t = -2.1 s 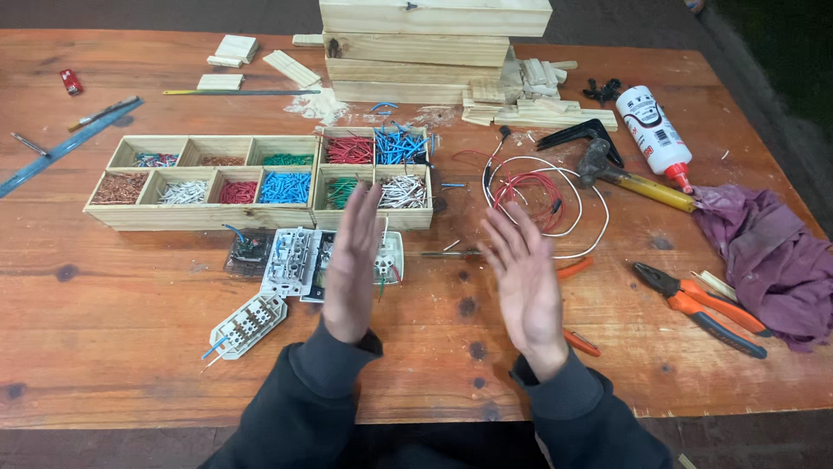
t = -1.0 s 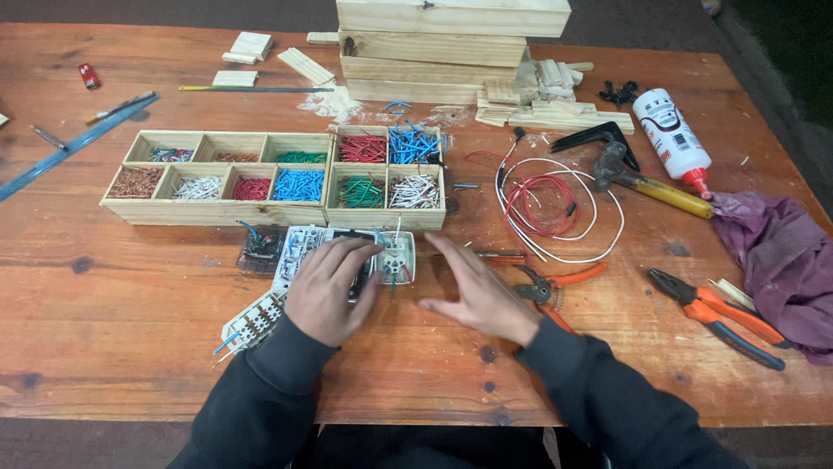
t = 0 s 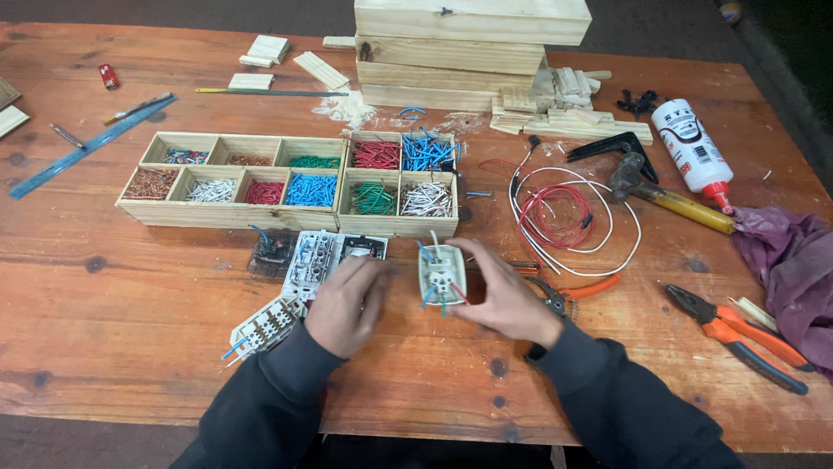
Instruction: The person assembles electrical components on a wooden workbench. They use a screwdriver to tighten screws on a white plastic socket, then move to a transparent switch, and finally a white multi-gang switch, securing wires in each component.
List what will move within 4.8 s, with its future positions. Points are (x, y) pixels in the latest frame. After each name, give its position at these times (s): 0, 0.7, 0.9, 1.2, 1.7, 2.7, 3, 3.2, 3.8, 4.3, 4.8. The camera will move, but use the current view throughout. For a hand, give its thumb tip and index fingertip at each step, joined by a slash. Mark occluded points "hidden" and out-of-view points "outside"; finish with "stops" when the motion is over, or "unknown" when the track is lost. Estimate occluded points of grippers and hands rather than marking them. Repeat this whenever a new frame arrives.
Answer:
white plastic socket: (442, 275) (445, 292) (442, 292) (436, 289) stops
orange-handled screwdriver: (513, 266) (513, 266) (491, 256) (498, 236) (490, 221) (443, 244) (447, 241) (447, 252) (439, 245) stops
short red wire: (459, 293) (462, 313) (460, 312) (454, 306) stops
short green wire: (442, 304) (447, 326) (445, 327) (440, 322) stops
left hand: (384, 279)/(397, 271) (455, 341)/(442, 269) (451, 338)/(436, 266) (450, 336)/(430, 263) (446, 326)/(432, 263) stops
right hand: (448, 316)/(447, 241) (500, 294)/(489, 259) (499, 272)/(500, 256) (522, 259)/(510, 238) (489, 256)/(503, 241) (463, 282)/(459, 269) (468, 265)/(465, 256) (460, 260)/(478, 251) (443, 278)/(466, 248) (438, 261)/(460, 255) (448, 270)/(445, 253)

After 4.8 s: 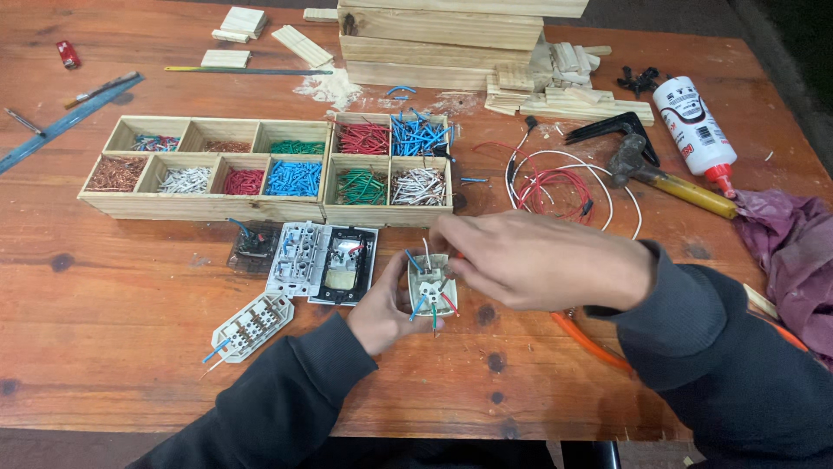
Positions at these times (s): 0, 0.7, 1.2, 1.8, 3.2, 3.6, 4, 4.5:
orange-handled screwdriver: (450, 270) (451, 271) (447, 275) (451, 271) (454, 265) (449, 276) (528, 248) (490, 272)
right hand: (448, 270)/(444, 251) (445, 274)/(459, 259) (442, 273)/(438, 243) (448, 271)/(444, 252) (440, 271)/(461, 244) (462, 275)/(450, 245) (536, 255)/(517, 228) (498, 289)/(496, 270)

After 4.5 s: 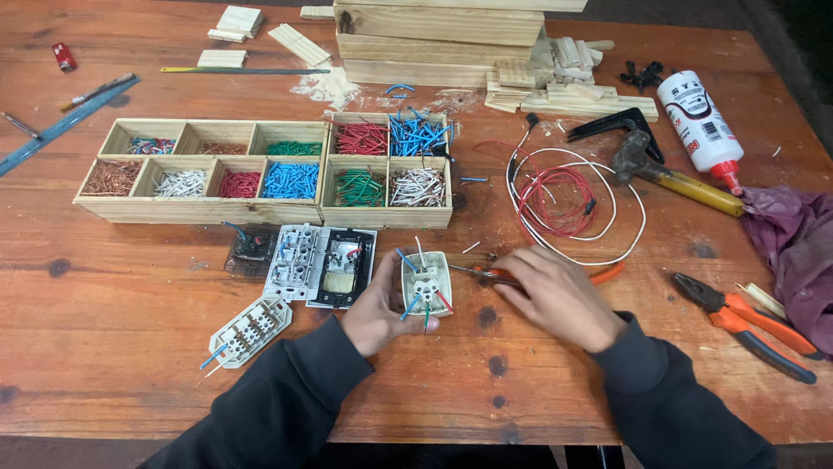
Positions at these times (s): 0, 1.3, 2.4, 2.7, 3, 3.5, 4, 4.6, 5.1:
orange-handled screwdriver: (489, 274) (481, 274) (481, 274) (481, 274) (480, 279) (507, 257) (451, 263) (451, 263) (437, 275)
short red wire: (444, 301) (451, 262) hidden hidden hidden hidden hidden hidden hidden
right hand: (498, 290)/(496, 272) (464, 266)/(459, 251) (388, 159)/(393, 154) (444, 250)/(445, 243) (475, 295)/(487, 266) (523, 261)/(523, 242) (460, 252)/(459, 235) (459, 252)/(458, 240) (429, 264)/(440, 259)

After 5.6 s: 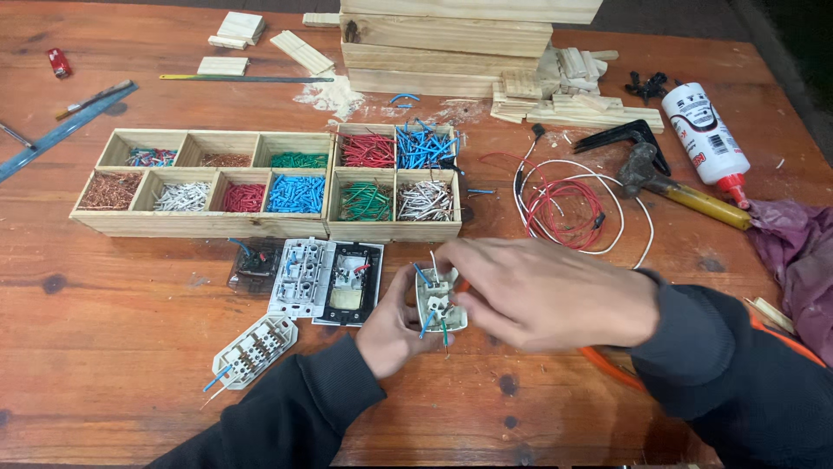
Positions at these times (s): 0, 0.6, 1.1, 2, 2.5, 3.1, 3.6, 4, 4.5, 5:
orange-handled screwdriver: (454, 288) (454, 289) (453, 301) (451, 296) (450, 306) stops
right hand: (455, 301)/(449, 280) (453, 301)/(455, 279) (439, 287)/(469, 265) (446, 308)/(451, 284) (442, 287)/(466, 275) (441, 287)/(459, 262) (455, 300)/(457, 272) (444, 295)/(459, 286) (451, 313)/(456, 297) (465, 310)/(472, 303)

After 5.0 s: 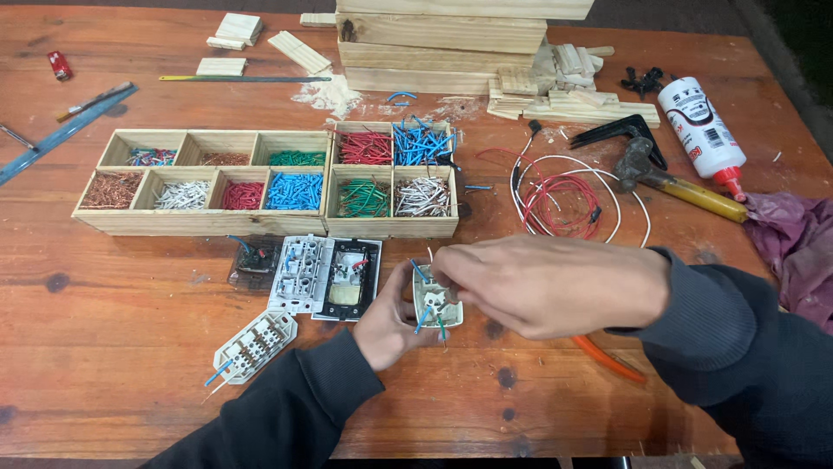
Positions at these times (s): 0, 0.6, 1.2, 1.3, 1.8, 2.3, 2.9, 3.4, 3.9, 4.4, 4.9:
orange-handled screwdriver: (448, 294) (457, 291) (514, 234) (524, 220) (483, 283) (467, 285) (467, 285) (467, 285) (467, 285) (473, 282) (499, 268)
short green wire: (442, 331) (443, 329) (443, 325) (445, 329) (442, 327) hidden hidden (362, 214) hidden hidden hidden
right hand: (462, 301)/(468, 294) (470, 296)/(479, 288) (551, 238)/(525, 217) (560, 222)/(536, 205) (487, 293)/(485, 274) (437, 334)/(442, 322) (449, 311)/(446, 297) (381, 215)/(383, 213) (393, 206)/(399, 203) (479, 295)/(482, 273) (518, 271)/(512, 250)

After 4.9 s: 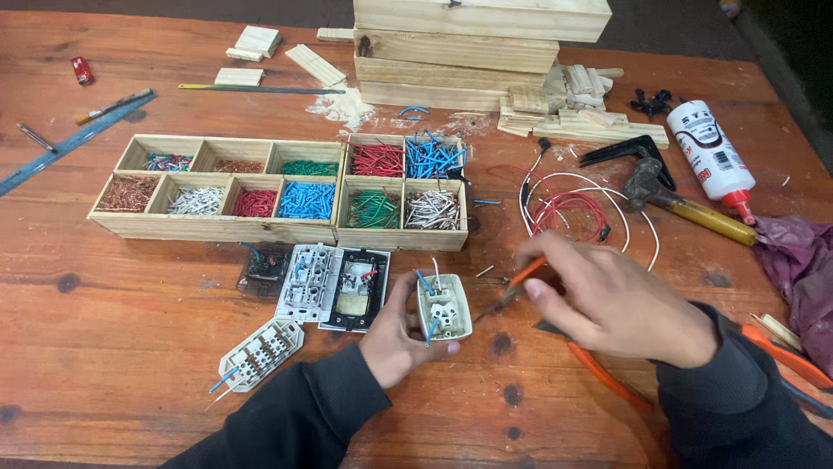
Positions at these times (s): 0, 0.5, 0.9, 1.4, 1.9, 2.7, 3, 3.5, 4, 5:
orange-handled screwdriver: (513, 287) (455, 279) (444, 295) (441, 294) (440, 304) (434, 290) (436, 294) (435, 307) (437, 301) (442, 310)
right hand: (530, 289)/(524, 268) (467, 283)/(472, 263) (437, 290)/(466, 275) (443, 294)/(447, 284) (439, 293)/(460, 280) (432, 305)/(434, 276) (450, 298)/(443, 277) (429, 295)/(455, 275) (442, 302)/(442, 282) (444, 299)/(479, 289)

